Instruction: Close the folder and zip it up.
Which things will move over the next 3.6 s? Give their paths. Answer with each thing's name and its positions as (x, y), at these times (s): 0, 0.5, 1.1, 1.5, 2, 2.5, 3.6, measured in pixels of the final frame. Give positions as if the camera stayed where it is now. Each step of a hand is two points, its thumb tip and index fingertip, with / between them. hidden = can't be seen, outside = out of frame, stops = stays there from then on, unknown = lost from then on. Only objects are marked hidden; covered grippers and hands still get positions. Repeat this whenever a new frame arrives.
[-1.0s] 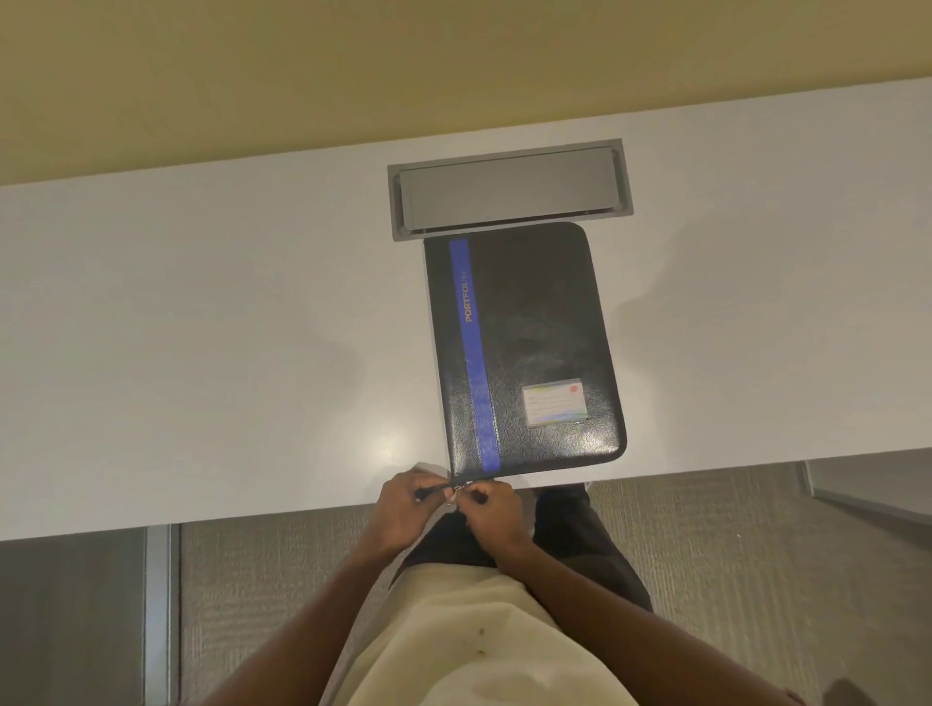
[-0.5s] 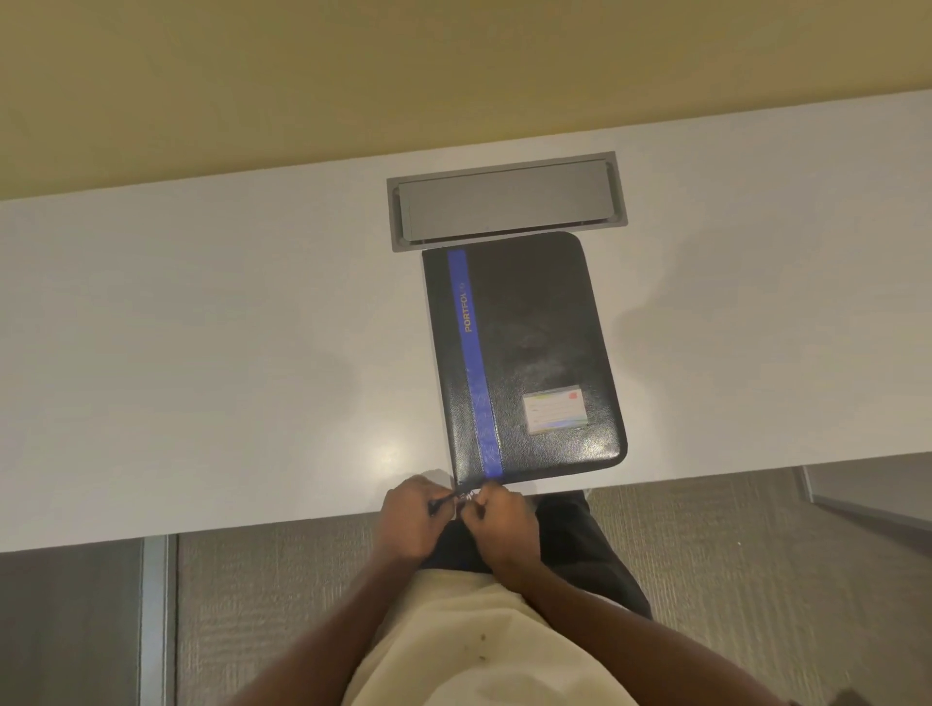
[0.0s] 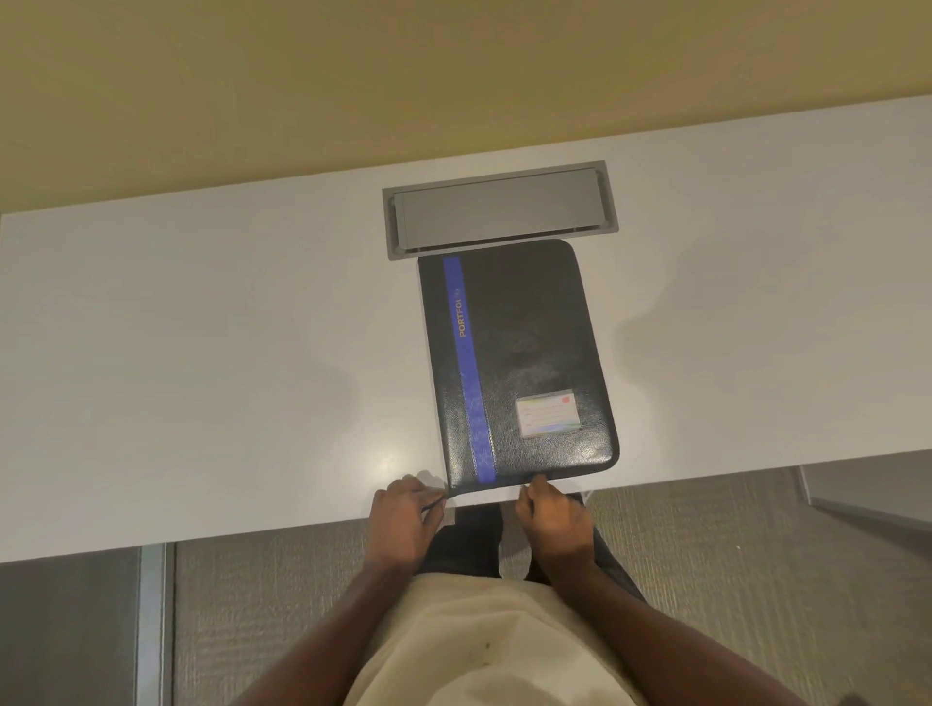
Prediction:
left hand: (438, 500)/(449, 495) (432, 493)/(443, 487) (598, 484)/(595, 396) (599, 477)/(594, 387) (602, 481)/(593, 389) (598, 387)/(572, 330) (537, 267)/(524, 237)
right hand: (527, 486)/(533, 492) (614, 474)/(618, 479) (624, 465)/(618, 472) (623, 455)/(625, 465) (612, 389)/(614, 390) (615, 360)/(619, 366) (615, 290)/(617, 297)

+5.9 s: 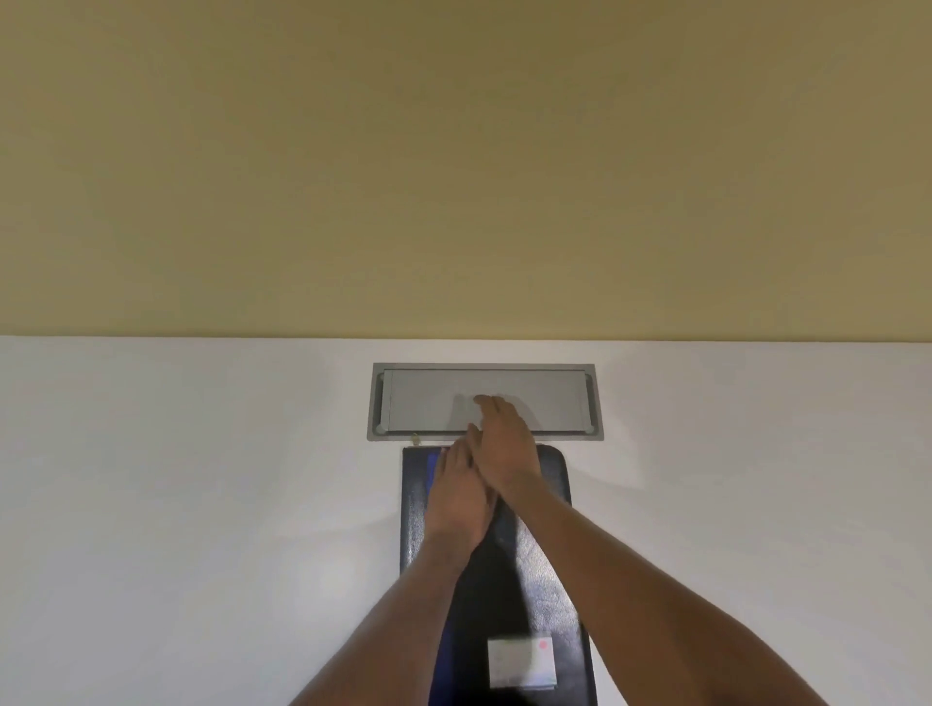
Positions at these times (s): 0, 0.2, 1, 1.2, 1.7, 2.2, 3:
black zip portfolio folder with blue stripe: (492, 579) (497, 589) (495, 599) (492, 607) (456, 515) (439, 473) (438, 481)
right hand: (473, 424)/(476, 401) (507, 464)/(524, 428) (555, 601)/(562, 583) (559, 586)/(556, 586) (532, 498)/(528, 507) (505, 448)/(500, 453) (472, 506)/(499, 472)

